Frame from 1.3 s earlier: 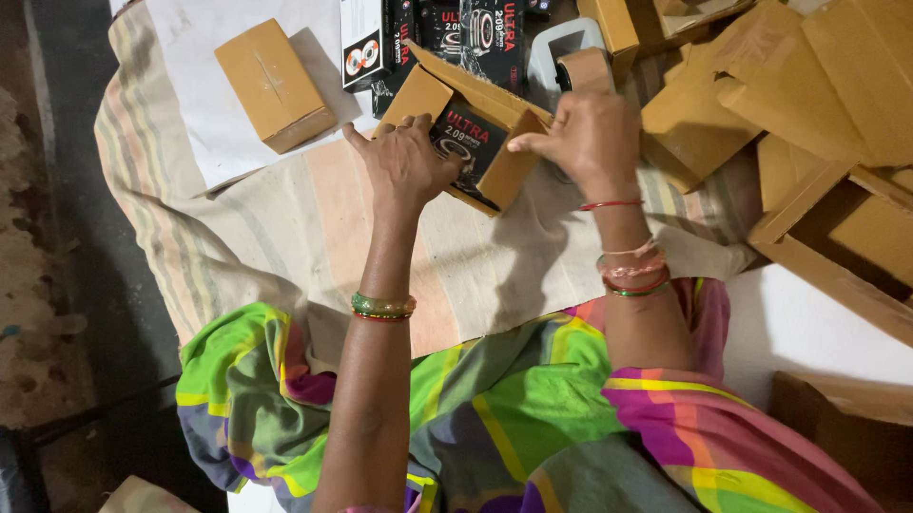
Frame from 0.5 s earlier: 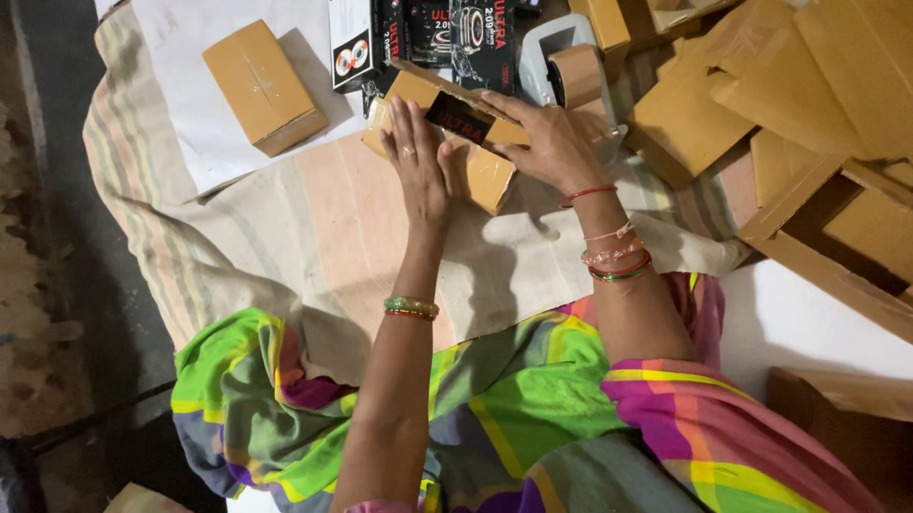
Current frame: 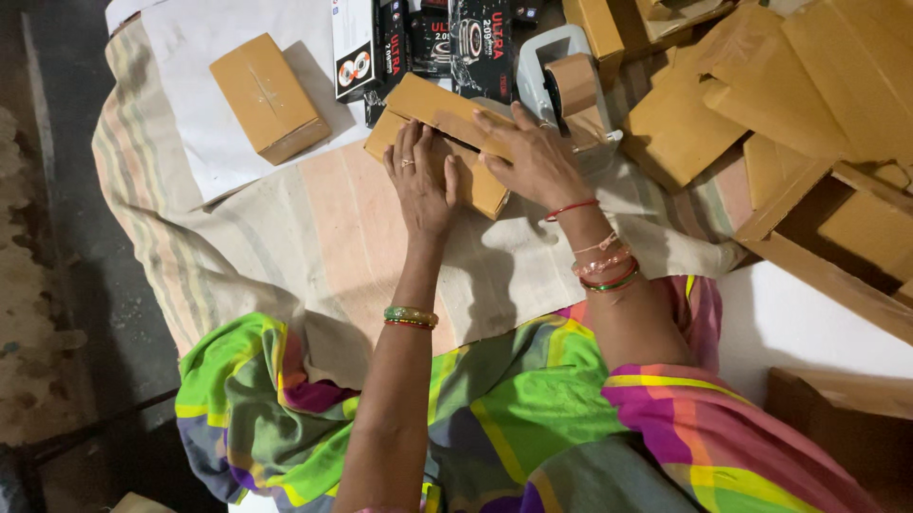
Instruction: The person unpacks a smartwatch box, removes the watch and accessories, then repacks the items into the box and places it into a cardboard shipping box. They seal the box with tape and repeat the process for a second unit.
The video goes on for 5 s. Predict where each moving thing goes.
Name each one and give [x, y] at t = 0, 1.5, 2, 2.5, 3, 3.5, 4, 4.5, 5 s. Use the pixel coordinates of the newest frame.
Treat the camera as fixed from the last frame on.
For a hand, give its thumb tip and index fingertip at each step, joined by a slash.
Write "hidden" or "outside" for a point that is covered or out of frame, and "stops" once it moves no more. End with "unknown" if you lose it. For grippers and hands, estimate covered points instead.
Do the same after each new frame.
strip of brown tape: hidden hidden hidden [584, 111] [592, 127] [591, 131] [608, 132] [444, 138] [439, 138]
left hand: [449, 156]/[426, 125] [477, 142]/[428, 113] [481, 136]/[419, 104] [476, 126]/[405, 105] [476, 126]/[405, 108] [473, 123]/[405, 103] [464, 132]/[407, 104] [416, 139]/[413, 110] [423, 144]/[415, 105]
right hand: [482, 161]/[476, 110] [488, 144]/[485, 103] [602, 108]/[621, 104] [580, 106]/[595, 120] [610, 107]/[608, 102] [583, 140]/[593, 145] [610, 135]/[622, 137] [463, 139]/[469, 136] [450, 142]/[463, 118]

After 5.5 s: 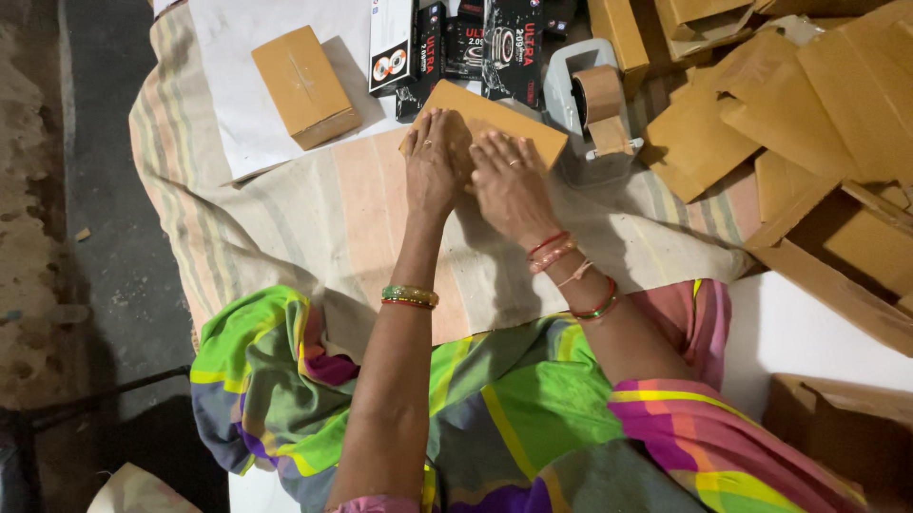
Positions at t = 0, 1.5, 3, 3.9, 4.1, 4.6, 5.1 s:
brown cardboard shipping box: [482, 143] [478, 144] [421, 131] [487, 161] [493, 156] [307, 70] [308, 87]
left hand: [455, 145]/[445, 110] [435, 140]/[405, 138] [370, 153]/[382, 148] [427, 179]/[440, 189] [435, 178]/[447, 191] [295, 93]/[320, 97] [369, 84]/[362, 84]
right hand: [479, 177]/[478, 146] [524, 153]/[547, 122] [545, 133]/[531, 128] [550, 147]/[544, 127] [569, 129]/[560, 124] [564, 136]/[540, 136] [558, 136]/[547, 136]

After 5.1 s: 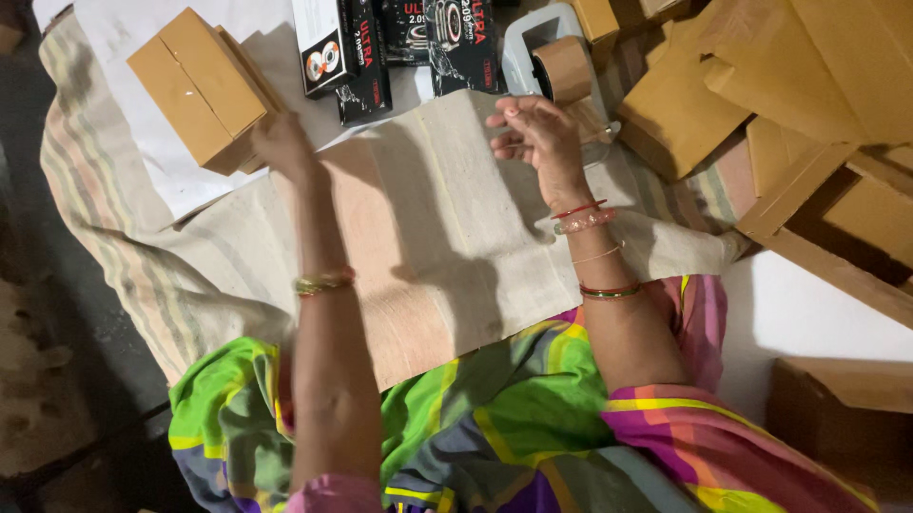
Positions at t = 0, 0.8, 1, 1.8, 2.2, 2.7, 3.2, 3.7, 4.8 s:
brown cardboard shipping box: [200, 88] [207, 112] stops
black Ultra smartwatch box (lid): [461, 34] [461, 34] [461, 34] [464, 25] [437, 105] [428, 158] [408, 167] [408, 173] [470, 156]
left hand: [275, 72]/[269, 71] [479, 150]/[471, 131] [466, 133]/[459, 120] [437, 42]/[431, 63] [435, 137]/[425, 127] [436, 172]/[439, 144] [433, 166]/[421, 139] [437, 166]/[426, 139] [425, 173]/[411, 147]
right hand: [517, 106]/[506, 104] [596, 77]/[598, 69] [568, 84]/[570, 76] [560, 86]/[564, 77] [523, 98]/[527, 80] [461, 195]/[466, 122] [459, 203]/[467, 137] [456, 202]/[467, 143] [539, 112]/[520, 107]

